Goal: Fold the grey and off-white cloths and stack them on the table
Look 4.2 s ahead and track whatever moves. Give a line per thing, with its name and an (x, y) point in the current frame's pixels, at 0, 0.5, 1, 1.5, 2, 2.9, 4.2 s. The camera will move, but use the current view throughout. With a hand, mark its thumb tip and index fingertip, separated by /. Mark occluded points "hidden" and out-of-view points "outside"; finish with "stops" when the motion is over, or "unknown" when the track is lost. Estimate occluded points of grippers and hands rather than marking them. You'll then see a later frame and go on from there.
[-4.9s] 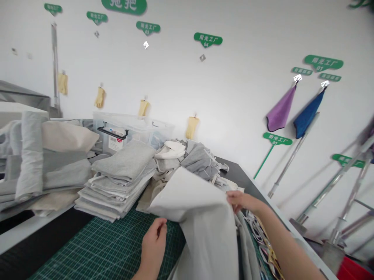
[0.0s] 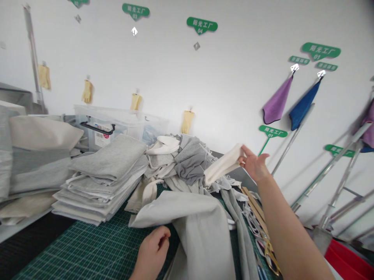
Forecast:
large light grey cloth: (198, 226) (198, 226) (199, 240) (187, 209) (185, 202) (202, 212) (191, 243)
small off-white cloth strip: (224, 165) (219, 198) (219, 198) (219, 198) (219, 198) (219, 198) hidden
bunch of grey fabric strips: (241, 229) (241, 229) (242, 247) (235, 221) (238, 218) (238, 218) hidden
left hand: (164, 238)/(170, 240) (164, 237)/(170, 239) (166, 243)/(173, 244) outside/(202, 271) (177, 264)/(181, 263) unknown
right hand: (269, 152)/(239, 148) (238, 215)/(236, 215) outside/(224, 265) (200, 228)/(209, 219) (208, 231)/(214, 214) outside/(250, 256) outside/(320, 239)

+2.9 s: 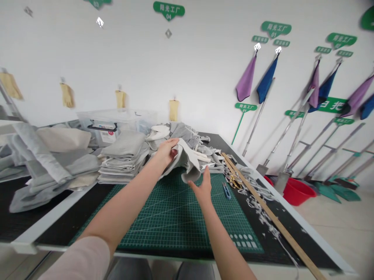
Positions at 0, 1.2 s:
large light grey cloth: (186, 159) (177, 160)
right hand: (190, 181)/(206, 167) (212, 165)/(222, 149)

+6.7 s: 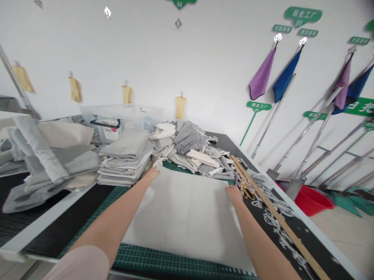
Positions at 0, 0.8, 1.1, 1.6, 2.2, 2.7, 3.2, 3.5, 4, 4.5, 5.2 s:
large light grey cloth: (187, 216) (180, 240) (179, 243) stops
left hand: (162, 170)/(161, 168) (144, 195)/(145, 193) (147, 196)/(147, 194) (148, 184)/(146, 184) (149, 185)/(147, 184) (149, 183)/(149, 183) stops
right hand: (228, 189)/(226, 190) (230, 212)/(228, 212) (228, 212)/(228, 210) (227, 203)/(229, 203) (227, 204)/(229, 204) (228, 204)/(228, 204) (228, 204)/(226, 195) (226, 202)/(225, 198) (225, 200)/(224, 199) (227, 201)/(225, 201) (228, 201)/(226, 201)

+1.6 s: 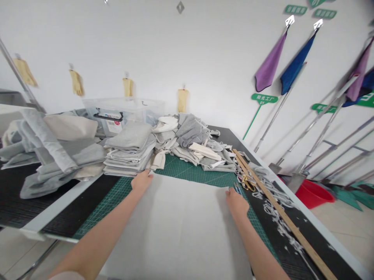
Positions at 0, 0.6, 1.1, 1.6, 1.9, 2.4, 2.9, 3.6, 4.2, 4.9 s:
large light grey cloth: (182, 229) (183, 229) (183, 229) (183, 230) (184, 230) (182, 230) (183, 228) (182, 228) (189, 235) (193, 215)
right hand: (228, 193)/(229, 193) (228, 194)/(230, 194) (229, 194)/(229, 194) (228, 194)/(227, 186) (227, 192)/(226, 188) (226, 190)/(224, 189) (228, 192)/(225, 191) (228, 191)/(227, 191) (243, 187)/(241, 188) (181, 171)/(178, 163)

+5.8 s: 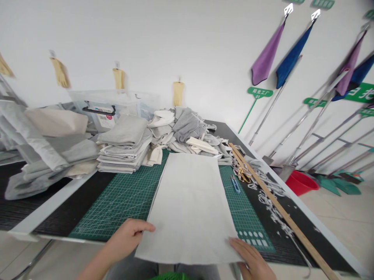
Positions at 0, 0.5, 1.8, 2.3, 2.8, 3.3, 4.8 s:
large light grey cloth: (190, 206) (187, 216) (187, 217) (185, 219) (185, 220) (189, 184) (189, 188)
left hand: (139, 234)/(155, 232) (122, 258)/(146, 244) (159, 198)/(167, 191) (157, 202)/(164, 198) (154, 206)/(161, 202) (159, 185)/(156, 191) (156, 189)/(154, 177)
right hand: (248, 266)/(228, 243) (249, 263)/(236, 250) (220, 211)/(214, 201) (220, 218)/(214, 211) (221, 224)/(216, 217) (220, 199)/(221, 210) (220, 199)/(225, 189)

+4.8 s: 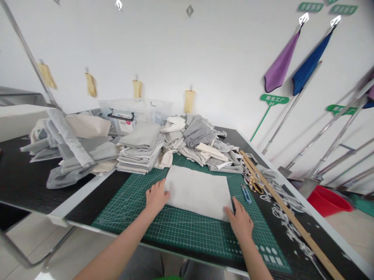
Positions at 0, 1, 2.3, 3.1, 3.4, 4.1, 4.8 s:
large light grey cloth: (198, 193) (202, 199) (185, 218) (183, 215) (182, 218) (191, 201) (192, 189)
left hand: (167, 191)/(165, 180) (173, 185)/(181, 180) (160, 204)/(167, 187) (169, 204)/(175, 199) (170, 208)/(176, 202) (171, 196)/(172, 197) (172, 184)/(170, 183)
right hand: (229, 207)/(234, 197) (198, 243)/(191, 238) (226, 232)/(216, 216) (216, 232)/(206, 208) (209, 226)/(201, 206) unknown

